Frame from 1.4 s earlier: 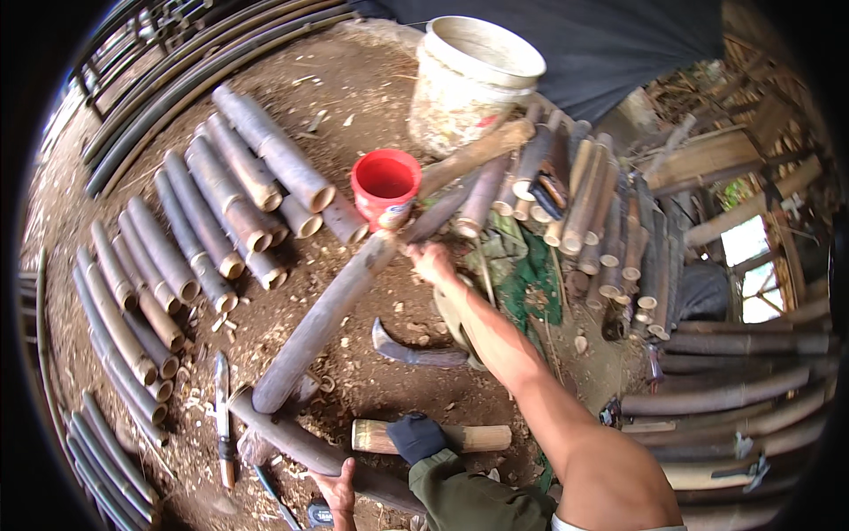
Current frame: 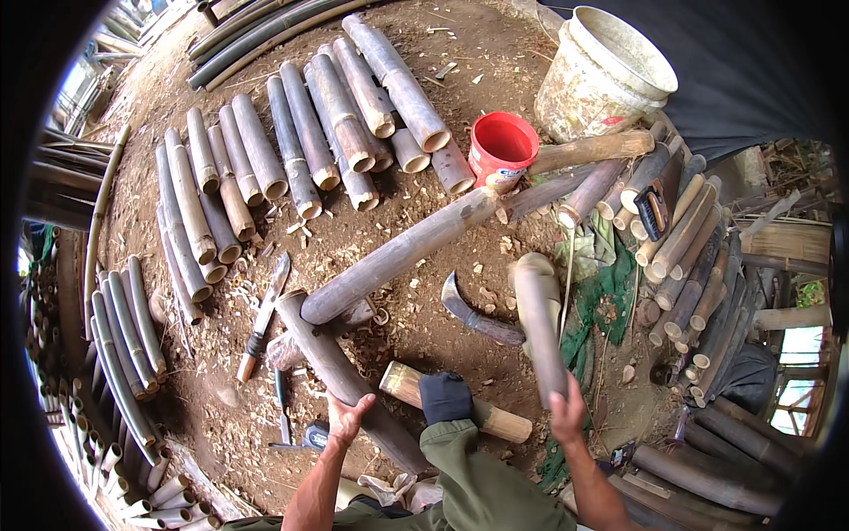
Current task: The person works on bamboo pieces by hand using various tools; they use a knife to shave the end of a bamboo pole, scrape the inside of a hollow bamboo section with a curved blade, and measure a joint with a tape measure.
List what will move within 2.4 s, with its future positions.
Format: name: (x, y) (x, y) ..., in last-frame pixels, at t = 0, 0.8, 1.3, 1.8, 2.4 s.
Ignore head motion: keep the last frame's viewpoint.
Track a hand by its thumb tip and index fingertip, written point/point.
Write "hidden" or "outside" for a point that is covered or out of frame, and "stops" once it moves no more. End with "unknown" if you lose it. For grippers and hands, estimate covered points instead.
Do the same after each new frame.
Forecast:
short grey bamboo section: (540, 328) (444, 227) (444, 227) (470, 232) (698, 296)
T-shaped joined bamboo poles: (365, 276) (360, 277) (361, 266) (376, 258) (341, 255)
left hand: (372, 397)/(341, 380) (381, 390)/(344, 383) (371, 384)/(335, 379) (368, 384)/(357, 372) (333, 383)/(332, 373)
right hand: (555, 393)/(563, 368) (485, 371)/(494, 342) (485, 412)/(493, 384) (469, 263)/(491, 239) (669, 306)/(670, 315)

